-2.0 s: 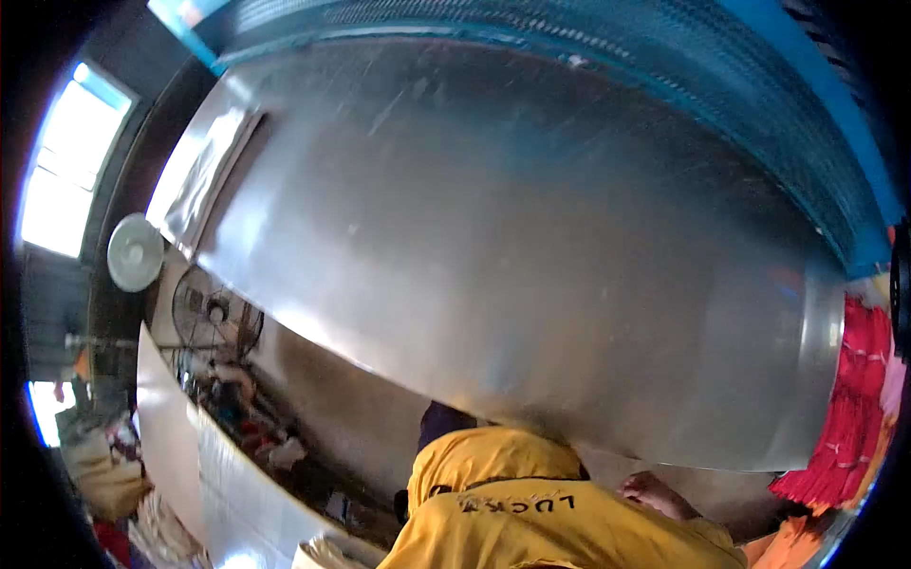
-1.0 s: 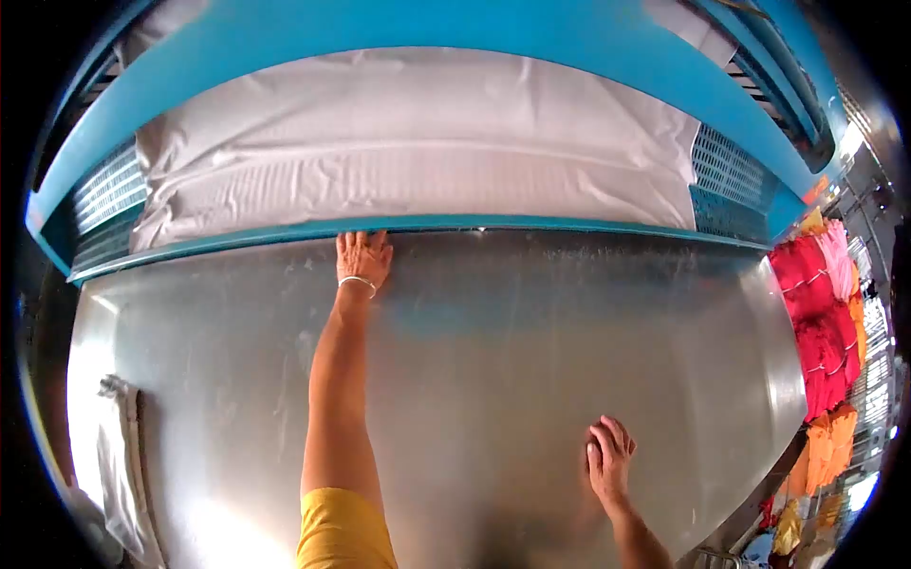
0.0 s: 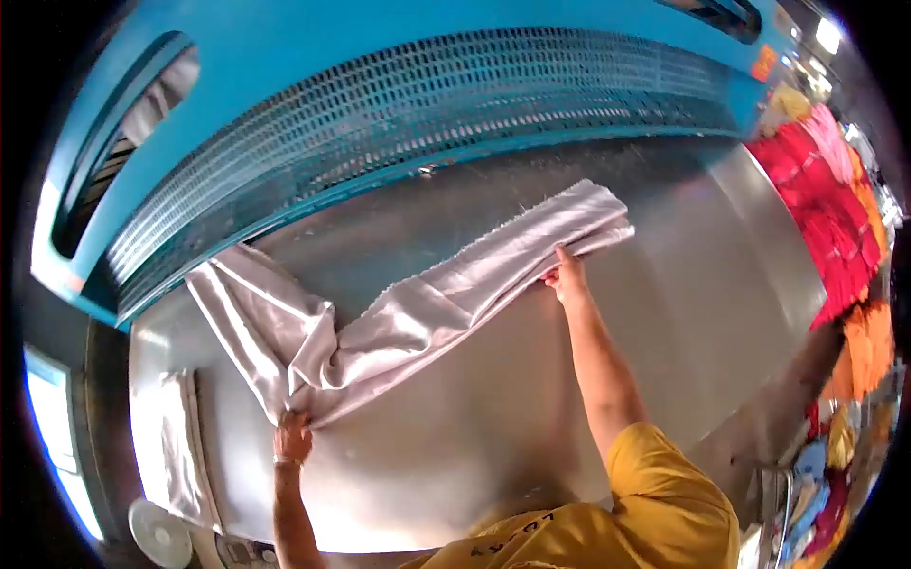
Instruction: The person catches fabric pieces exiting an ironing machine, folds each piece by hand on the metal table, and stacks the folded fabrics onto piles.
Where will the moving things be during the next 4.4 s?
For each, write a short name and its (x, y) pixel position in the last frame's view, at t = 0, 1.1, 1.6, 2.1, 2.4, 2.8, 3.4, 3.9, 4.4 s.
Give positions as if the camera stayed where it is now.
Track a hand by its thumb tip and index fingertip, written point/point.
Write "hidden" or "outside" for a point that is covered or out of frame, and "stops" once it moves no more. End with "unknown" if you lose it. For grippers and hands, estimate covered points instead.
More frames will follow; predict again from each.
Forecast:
pale pink satin cloth: (399, 320) (360, 468) (409, 461) (322, 479) (255, 468) (140, 451) (176, 453) stops
pale pink satin cloth: (233, 248) (233, 248) (233, 248) (233, 248) (233, 248) (233, 248) (233, 248) (355, 265) (404, 328)
left hand: (303, 427)/(304, 415) (279, 467)/(258, 469) (470, 510)/(456, 474) (362, 534)/(354, 529) (276, 491)/(279, 484) (162, 501)/(162, 501) (266, 295)/(260, 275) (281, 356)/(285, 342) (255, 445)/(253, 438)
right hand: (560, 245)/(554, 252) (450, 498)/(444, 467) (565, 413)/(559, 396) (429, 401)/(432, 392) (282, 384)/(291, 366) (161, 413)/(164, 404) (453, 299)/(453, 287) (497, 293)/(505, 289) (631, 312)/(624, 306)

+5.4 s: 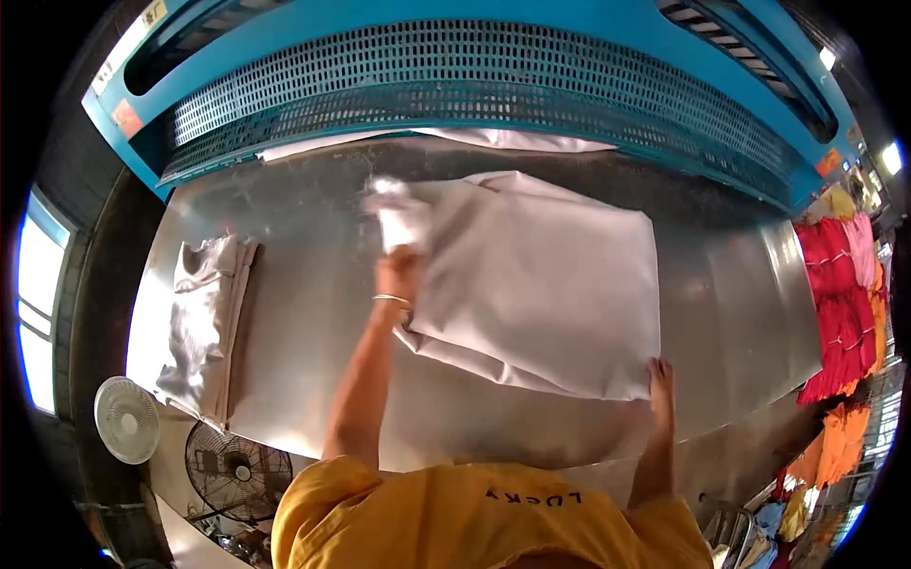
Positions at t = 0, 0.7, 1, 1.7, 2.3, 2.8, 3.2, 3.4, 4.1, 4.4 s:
pale pink satin cloth: (527, 284) (502, 300) (394, 283) (207, 322) (196, 316) stops
pale pink satin cloth: (477, 138) (477, 138) (477, 138) (477, 138) (478, 178) (469, 251) (513, 279) (513, 279) (510, 273) (475, 287)
left hand: (415, 264)/(420, 263) (454, 373)/(450, 371) (304, 343)/(307, 341) (227, 295)/(217, 281) (498, 191)/(503, 186) (338, 330)/(345, 317) (557, 377)/(556, 336) (526, 268)/(511, 255) (488, 348)/(484, 325) (483, 395)/(480, 390)
right hand: (652, 359)/(654, 355) (580, 286)/(572, 287) (379, 205)/(380, 203) (438, 243)/(440, 231) (607, 269)/(616, 261) (637, 272)/(638, 274) (699, 326)/(711, 317) (564, 322)/(572, 297) (627, 326)/(625, 320) (543, 303)/(528, 295)

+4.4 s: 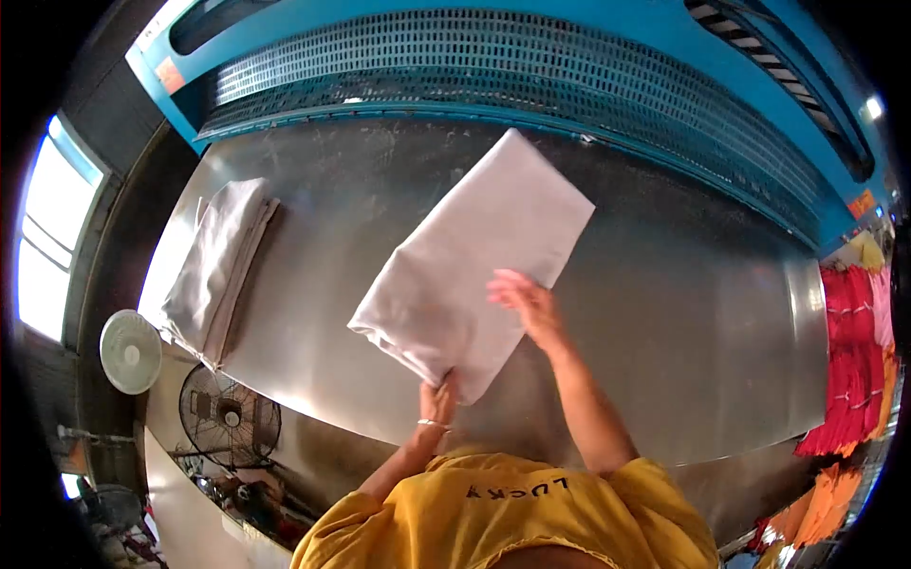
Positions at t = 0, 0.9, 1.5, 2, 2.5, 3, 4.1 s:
pale pink satin cloth: (473, 270) (206, 266) (213, 256) stops
pale lilac satin cloth: hidden hidden hidden (501, 143) (504, 217) (545, 249) (542, 295)
left hand: (452, 372)/(451, 368) (180, 319)/(170, 323) (475, 144)/(477, 130) (502, 143)/(501, 135) (342, 266)/(354, 252) (422, 298)/(420, 292) (495, 285)/(496, 277)
right hand: (519, 288)/(508, 278) (232, 226)/(234, 232) (622, 265)/(632, 258) (627, 263)/(635, 256) (657, 261)/(651, 266) (748, 330)/(746, 324) (654, 393)/(663, 389)

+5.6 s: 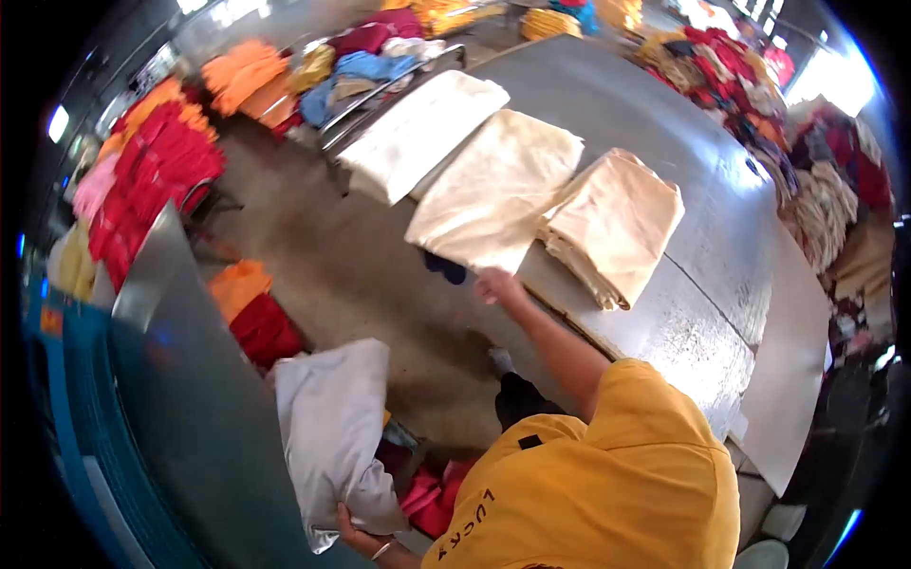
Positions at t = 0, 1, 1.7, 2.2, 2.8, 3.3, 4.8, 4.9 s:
pale lilac satin cloth: (335, 434) (331, 256) (330, 217) (325, 169) (427, 122) (458, 125) stops
folded cream satin cloth: (495, 192) outside (421, 99) (442, 82) (619, 145) (670, 156) (792, 335) (792, 335)
left hand: (339, 505)/(346, 490) (317, 244)/(322, 247) (311, 208)/(316, 216) (312, 149)/(312, 160) (404, 131)/(392, 134) (465, 141)/(453, 122) (537, 236)/(516, 236) (552, 233)/(533, 230)
right hand: (484, 278)/(478, 282) outside (463, 119)/(463, 131) (465, 100)/(464, 105) (674, 164)/(671, 166) (685, 184)/(684, 191) (686, 212)/(686, 215) (668, 199)/(670, 203)

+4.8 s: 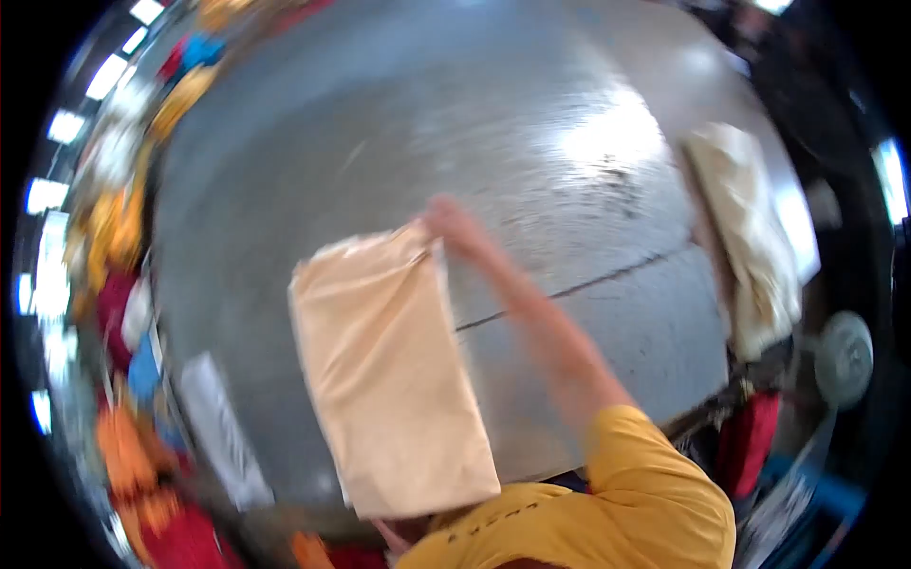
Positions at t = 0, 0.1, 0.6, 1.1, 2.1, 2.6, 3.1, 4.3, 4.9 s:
folded peach satin cloth: (391, 373) (394, 381) (593, 340) (639, 453) hidden hidden hidden hidden hidden
left hand: (362, 485)/(353, 484) (363, 461)/(353, 459) (541, 250)/(530, 211) (559, 301)/(549, 269) outside outside outside outside outside
right hand: (430, 234)/(437, 219) (389, 256)/(399, 241) (646, 391)/(647, 385) (665, 304)/(670, 287) outside outside outside outside outside

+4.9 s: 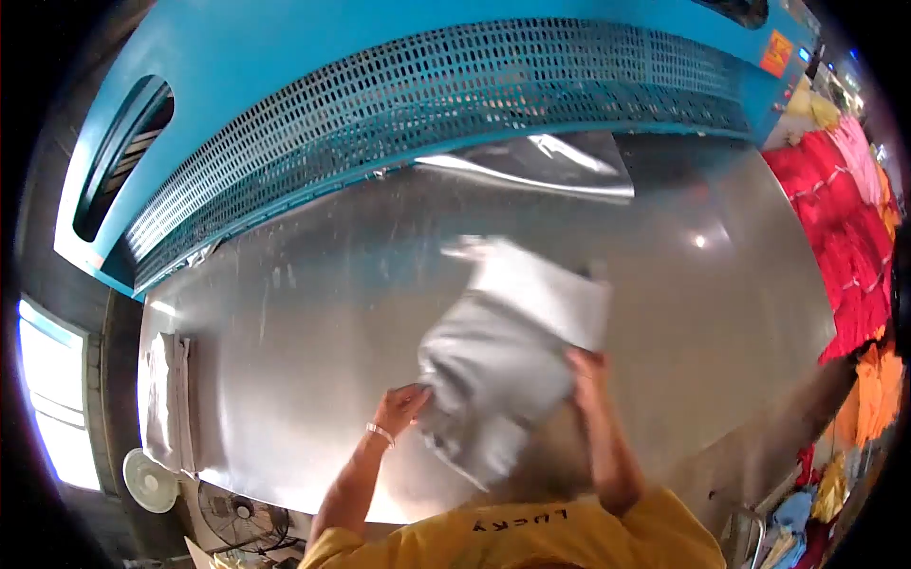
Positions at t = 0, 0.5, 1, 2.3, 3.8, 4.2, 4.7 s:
small grey satin cloth: (505, 356) (750, 328) stops
large silver satin cloth: (548, 164) (525, 166) (473, 303) (442, 397) outside outside outside
left hand: (426, 399)/(423, 401) (504, 184)/(505, 179) (421, 383)/(425, 371) (423, 404)/(425, 395) outside outside outside
right hand: (571, 352)/(576, 344) (689, 346)/(675, 342) (756, 352)/(767, 341) (597, 475)/(607, 460) outside outside unknown

